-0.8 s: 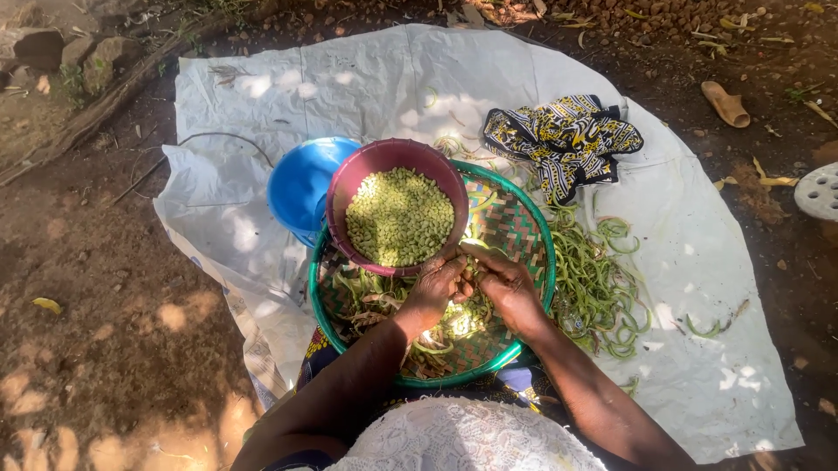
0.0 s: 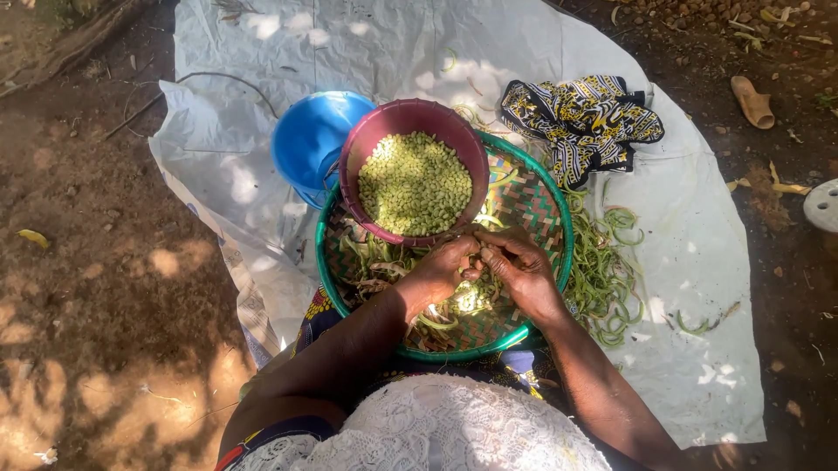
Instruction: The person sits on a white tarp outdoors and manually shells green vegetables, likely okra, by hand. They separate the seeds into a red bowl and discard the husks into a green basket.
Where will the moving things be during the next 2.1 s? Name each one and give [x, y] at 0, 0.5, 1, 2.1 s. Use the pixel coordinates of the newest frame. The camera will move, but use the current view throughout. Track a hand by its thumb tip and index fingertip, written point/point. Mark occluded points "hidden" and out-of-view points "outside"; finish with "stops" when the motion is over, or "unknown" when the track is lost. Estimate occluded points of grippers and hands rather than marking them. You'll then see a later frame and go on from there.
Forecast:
green bean pod: [478, 251] [502, 261] [483, 251] [490, 240]
left hand: [475, 252]/[479, 255] [488, 251]/[496, 243] [448, 215]/[459, 216] [477, 238]/[482, 237]
right hand: [484, 250]/[479, 232] [505, 238]/[495, 237] [525, 253]/[512, 253] [497, 241]/[509, 218]

